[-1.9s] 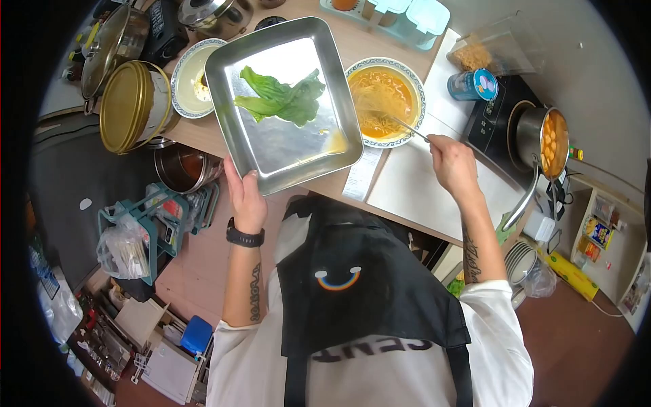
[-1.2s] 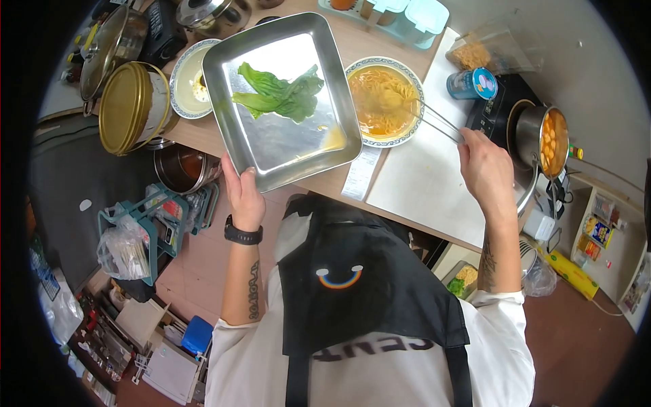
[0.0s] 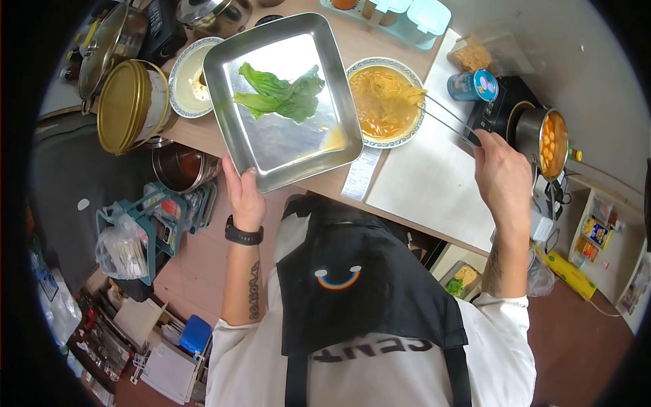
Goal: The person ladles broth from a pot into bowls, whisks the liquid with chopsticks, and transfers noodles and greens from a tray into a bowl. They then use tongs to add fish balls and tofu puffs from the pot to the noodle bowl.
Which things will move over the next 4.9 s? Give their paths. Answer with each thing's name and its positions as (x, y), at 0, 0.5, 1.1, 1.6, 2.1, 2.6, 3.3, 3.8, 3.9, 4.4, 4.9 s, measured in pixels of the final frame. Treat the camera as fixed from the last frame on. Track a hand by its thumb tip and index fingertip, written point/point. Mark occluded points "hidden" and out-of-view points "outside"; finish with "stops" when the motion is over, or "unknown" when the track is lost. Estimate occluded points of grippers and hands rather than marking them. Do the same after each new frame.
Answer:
rectangular steel tray: (284, 102) (282, 104) (284, 100) (286, 101) (286, 103) (293, 103) (313, 108) (342, 108) (343, 109) (292, 109) (276, 112)
long metal tongs: (451, 119) (422, 126) (444, 121) (428, 121) (437, 130) (419, 124) (450, 134) (376, 115) (373, 116) (439, 120) (411, 145)
leafy greens: (280, 94) (278, 96) (280, 93) (282, 94) (282, 97) (288, 97) (311, 102) (336, 100) (341, 100) (396, 82) (370, 116)
yellow noodles: (391, 100) (381, 105) (391, 102) (389, 104) (389, 103) (396, 105) (413, 101) stops
left hand: (248, 169)/(235, 145) (247, 171)/(235, 148) (248, 167)/(233, 144) (252, 168)/(240, 143) (250, 172)/(236, 147) (256, 168)/(243, 144) (274, 169)/(261, 142) (291, 170)/(279, 139) (293, 168)/(283, 138) (253, 175)/(242, 147) (241, 178)/(227, 152)
right hand: (483, 149)/(482, 140) (450, 145)/(446, 138) (472, 145)/(471, 144) (462, 145)/(459, 144) (466, 151)/(465, 150) (443, 143)/(442, 140) (472, 159)/(469, 138) (418, 150)/(417, 129) (410, 141)/(406, 125) (477, 163)/(472, 151) (438, 170)/(437, 161)

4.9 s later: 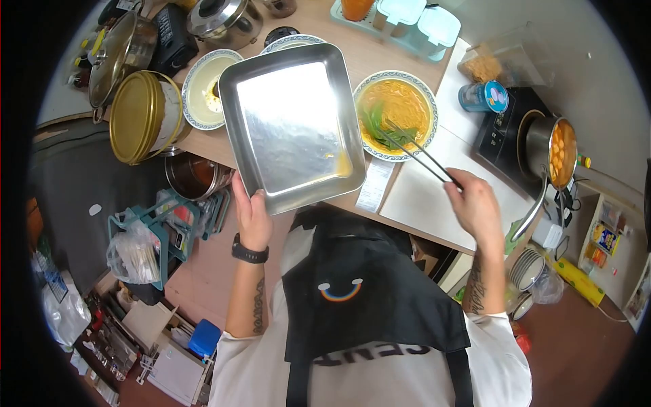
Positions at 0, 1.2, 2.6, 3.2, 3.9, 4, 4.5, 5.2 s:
rectangular steel tray: (292, 127) (492, 226) stops
long metal tongs: (424, 160) (477, 253) (419, 101) (436, 101) (583, 194) (582, 186) stops
leafy greens: (384, 130) (396, 138) (368, 125) (370, 128) (418, 132) (438, 135) (479, 137) (477, 138)
yellow noodles: (402, 110) (402, 110) (402, 110) (398, 126) (476, 164) (494, 168) (523, 170) (519, 170)
blue-rimmed noodle bowl: (395, 116) (395, 116) (389, 120) (389, 125) (466, 156) (485, 161) (518, 163) (515, 162)
left hand: (258, 192)/(243, 165) (445, 225)/(428, 199) (380, 156)/(363, 130) (374, 161)/(361, 130) (442, 190)/(438, 149) (464, 193)/(462, 155) (505, 188)/(503, 157) (501, 187)/(500, 154)
right hand: (450, 184)/(449, 175) (481, 285)/(483, 274) (459, 110)/(459, 109) (473, 117)/(466, 104) (590, 221)/(593, 214) (588, 207)/(589, 201) stops

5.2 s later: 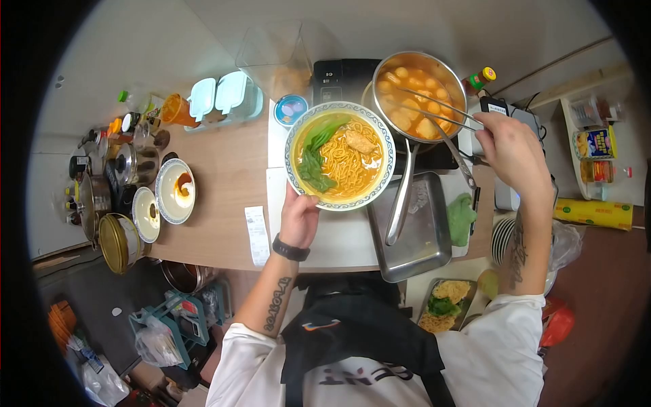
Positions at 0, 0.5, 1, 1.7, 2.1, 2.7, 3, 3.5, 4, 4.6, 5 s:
long metal tongs: (442, 110) (443, 110) (416, 153) (406, 149) (436, 132) (445, 121) (415, 151) (451, 110) (403, 159) (430, 87) (392, 155)
leafy greens: (314, 156) (311, 156) (308, 152) (308, 151) (307, 151) (308, 151) (308, 147) (308, 146) (308, 147) (305, 146) (302, 145)
yellow noodles: (347, 161) (343, 157) (339, 154) (339, 153) (339, 152) (339, 151) (337, 150) (336, 148) (332, 142) (329, 140) (326, 139)
blue-rimmed noodle bowl: (340, 156) (336, 153) (332, 148) (333, 147) (333, 147) (333, 146) (335, 144) (335, 143) (334, 143) (330, 142) (328, 142)
tofu puff: (359, 140) (354, 137) (352, 125) (350, 122) (349, 120) (347, 120) (349, 117) (349, 118) (348, 116) (345, 115) (342, 115)
tofu puff: hidden (408, 107) (364, 141) (361, 148) (365, 134) (364, 134) (365, 129) (365, 130) (364, 128) (360, 126) (357, 124)
tofu puff: hidden hidden hidden hidden (394, 112) (392, 105) (363, 147) (363, 149) (363, 146) (360, 144) (358, 143)
tofu puff: hidden hidden hidden hidden hidden hidden hidden (406, 106) (349, 163) stops
round fish ball: hidden hidden hidden hidden hidden hidden hidden hidden hidden (387, 90) (335, 157)
right hand: (482, 131)/(481, 122) (491, 133)/(487, 125) (466, 171)/(461, 155) (458, 164)/(456, 152) (475, 151)/(470, 135) (493, 141)/(488, 132) (463, 165)/(458, 153) (488, 123)/(485, 120) (455, 167)/(451, 161) (464, 98)/(465, 93) (442, 166)/(436, 153)

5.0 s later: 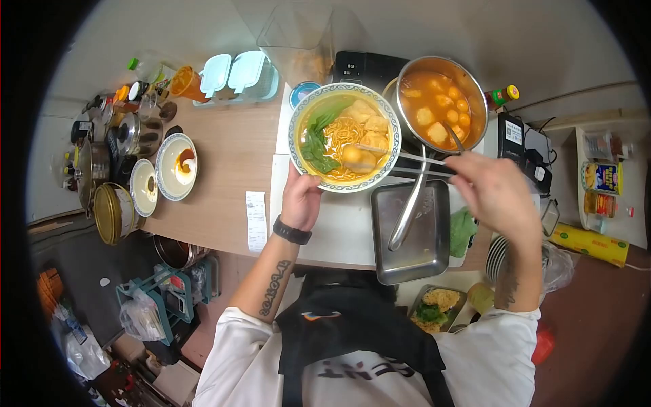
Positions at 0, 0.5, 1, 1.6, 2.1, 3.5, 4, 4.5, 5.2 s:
long metal tongs: (413, 164) (491, 115) (402, 162) (320, 193) (298, 243) (418, 250) stops
leafy greens: (316, 137) (319, 135) (315, 145) (254, 170) (222, 159) (222, 148) stops
yellow noodles: (343, 134) (347, 137) (341, 136) (272, 171) (232, 160) (236, 153) stops
blue-rimmed noodle bowl: (345, 137) (348, 139) (343, 144) (275, 172) (235, 162) (237, 153) stops
blue-rimmed bowl with sauce: (177, 167) (177, 167) (177, 167) (177, 167) (177, 167) (177, 167) (177, 167) (177, 202) (361, 153)
steel ladle: (457, 140) (457, 140) (457, 140) (457, 140) (457, 140) (457, 140) (474, 138) (495, 136) (496, 139)
tofu puff: (362, 111) (365, 113) (361, 116) (290, 141) (246, 138) hidden (245, 132) stops
tofu puff: (376, 123) (380, 127) (374, 130) (302, 153) (252, 145) hidden (255, 148) stops
tofu puff: (374, 142) (378, 146) (374, 150) (305, 171) (256, 159) hidden (252, 164) stops
tofu puff: (364, 161) (364, 162) (361, 167) (295, 190) (249, 173) hidden hidden hidden hidden
round fish ball: (351, 155) (341, 171) (338, 176) (278, 202) (238, 185) (240, 177) stops
round fish ball: hidden (454, 92) (340, 153) (261, 198) (226, 182) (228, 176) stops
left hand: (316, 178)/(310, 142) (317, 180)/(312, 146) (314, 185)/(308, 149) (259, 215)/(250, 182) (226, 196)/(220, 175) (281, 284)/(282, 272) (185, 185)/(191, 177) (182, 235)/(180, 220) (329, 191)/(321, 157)
right hand: (459, 181)/(455, 167) (521, 129)/(520, 126) (451, 181)/(448, 168) (373, 225)/(366, 199) (326, 275)/(325, 257) (443, 231)/(470, 207) (476, 152)/(470, 139) (514, 160)/(507, 148) (514, 157)/(505, 148)

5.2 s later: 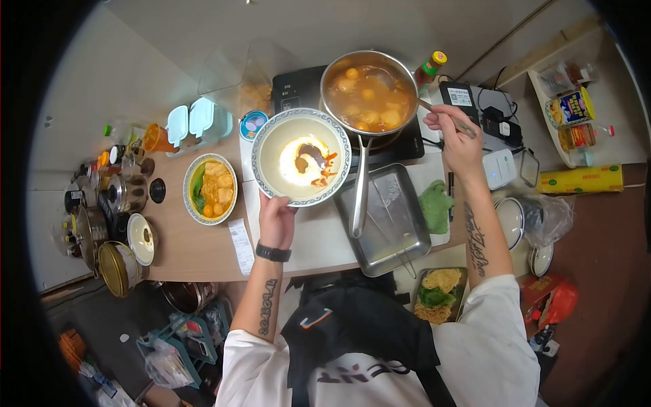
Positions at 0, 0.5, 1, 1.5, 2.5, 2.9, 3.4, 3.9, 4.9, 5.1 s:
steel ladle: (424, 105) (423, 101) (424, 102) (401, 118) (419, 99) (426, 101) (412, 101) (415, 92) (393, 121) (415, 96)
right hand: (443, 114)/(433, 110) (445, 112)/(435, 108) (461, 105)/(450, 103) (454, 118)/(439, 117) (442, 103)/(433, 100) (458, 102)/(448, 100) (437, 106)/(427, 102) (448, 95)/(437, 92) (446, 147)/(432, 144) (451, 108)/(438, 104)

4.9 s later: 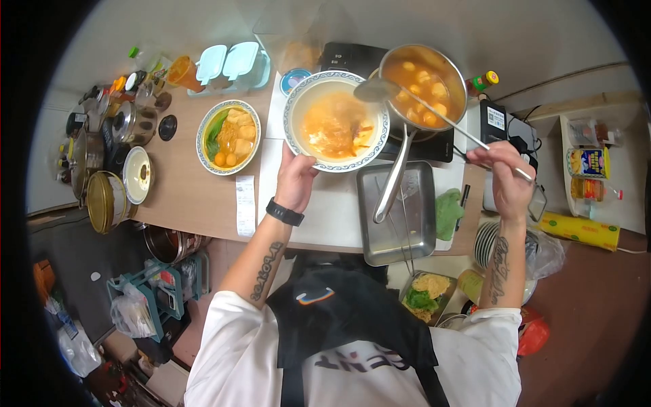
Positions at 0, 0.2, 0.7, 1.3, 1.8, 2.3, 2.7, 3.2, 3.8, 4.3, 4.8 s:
steel ladle: (446, 121) (468, 105) (468, 106) (468, 107) (442, 122) (458, 106) (466, 106) (455, 116) (456, 108) (468, 104) (443, 110)
right hand: (495, 160)/(484, 153) (503, 127)/(492, 120) unknown

